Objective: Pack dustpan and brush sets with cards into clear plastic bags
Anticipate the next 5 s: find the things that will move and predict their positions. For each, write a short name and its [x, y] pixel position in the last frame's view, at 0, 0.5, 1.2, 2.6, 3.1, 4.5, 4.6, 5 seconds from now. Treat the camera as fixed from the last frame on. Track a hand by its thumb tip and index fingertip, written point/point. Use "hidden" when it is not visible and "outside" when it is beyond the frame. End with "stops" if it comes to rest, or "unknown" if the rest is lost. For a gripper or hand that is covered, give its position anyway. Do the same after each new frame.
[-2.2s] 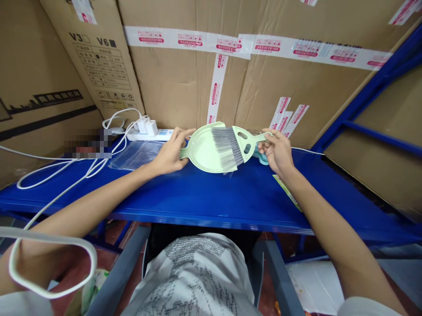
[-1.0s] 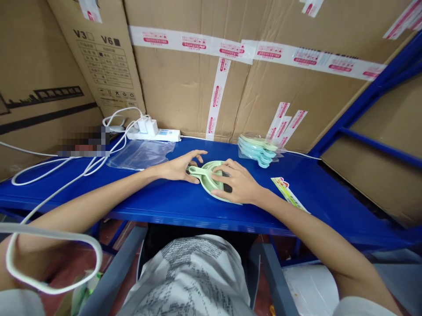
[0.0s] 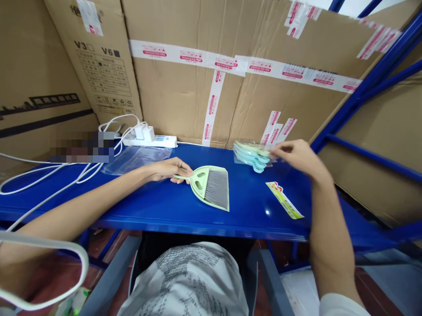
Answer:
yellow printed label card: [284, 200] [274, 211] [210, 183] [214, 182] [215, 187] [215, 182] [216, 183] [221, 180]
left hand: [196, 177]/[194, 180] [196, 179]/[199, 171] [201, 176]/[205, 173] [199, 174]/[197, 170] [202, 171]/[205, 170] [200, 167]/[204, 166] [199, 167]/[204, 165] [193, 156]/[195, 158]
right hand: [266, 151]/[268, 157] [266, 194]/[266, 191] [217, 189]/[214, 184] [225, 176]/[227, 180] [220, 176]/[214, 167] [221, 183]/[211, 170] [221, 180]/[211, 168] [222, 181]/[213, 167]

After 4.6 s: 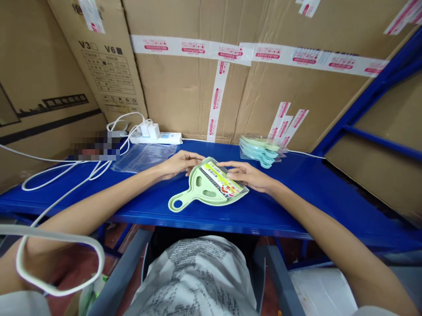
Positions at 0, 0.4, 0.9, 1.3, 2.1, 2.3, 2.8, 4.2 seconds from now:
light green dustpan: [212, 185] [215, 181] [235, 150] [233, 155] [226, 155] [228, 152] [231, 159] [222, 155]
green brush with grey bristles: [210, 186] [213, 182] [233, 149] [230, 155] [224, 154] [226, 152] [229, 159] [220, 154]
yellow printed label card: [221, 179] [226, 176] [244, 149] [242, 153] [237, 156] [239, 153] [241, 158] [236, 156]
clear plastic bag: [143, 158] [143, 158] [172, 170] [179, 190] [179, 189] [179, 189] [184, 192] [207, 155]
left hand: [204, 164]/[209, 162] [198, 152]/[200, 154] [173, 172]/[179, 161] [187, 174]/[190, 171] [199, 152]/[199, 150] [196, 155]/[198, 149] [190, 165]/[189, 168] [194, 142]/[196, 137]
right hand: [227, 176]/[216, 165] [228, 178]/[218, 164] [245, 153]/[243, 139] [243, 158]/[241, 142] [239, 159]/[236, 145] [241, 156]/[239, 142] [242, 160]/[238, 146] [236, 159]/[236, 142]

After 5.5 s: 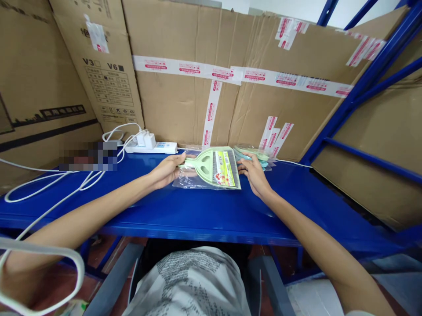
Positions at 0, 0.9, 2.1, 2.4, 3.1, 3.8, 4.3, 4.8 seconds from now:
light green dustpan: [213, 169] [209, 164] [213, 170] [213, 168] [233, 159] [249, 151] stops
green brush with grey bristles: [211, 168] [207, 164] [211, 169] [211, 168] [232, 157] [250, 149] stops
yellow printed label card: [224, 169] [219, 165] [222, 171] [222, 169] [236, 156] [248, 146] stops
clear plastic bag: [208, 170] [213, 167] [217, 173] [216, 171] [235, 159] [250, 150] stops
left hand: [189, 154]/[196, 157] [183, 151]/[192, 157] [188, 156]/[196, 161] [188, 155]/[195, 161] [186, 147]/[197, 159] [188, 150]/[197, 163] [193, 169]/[193, 159] [189, 162]/[190, 160]
right hand: [239, 159]/[241, 154] [241, 160]/[244, 151] [225, 173]/[225, 166] [234, 160]/[244, 155] unknown

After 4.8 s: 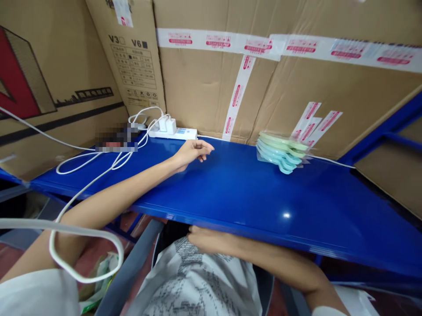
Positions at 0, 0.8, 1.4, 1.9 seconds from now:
right hand: [197, 245]/[198, 249] [179, 266]/[177, 255] [179, 272]/[176, 263] [263, 161]/[256, 160]

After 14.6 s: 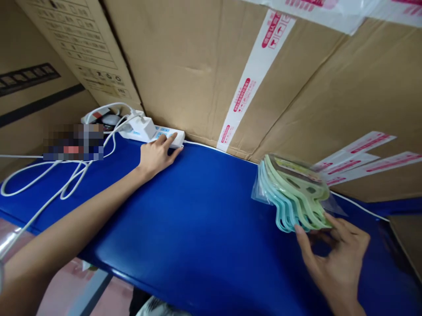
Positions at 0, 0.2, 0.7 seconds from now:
left hand: [178, 148]/[174, 136] [179, 146]/[175, 138] [175, 159]/[176, 148]
right hand: [294, 224]/[314, 208] [294, 223]/[309, 212] [295, 211]/[302, 215]

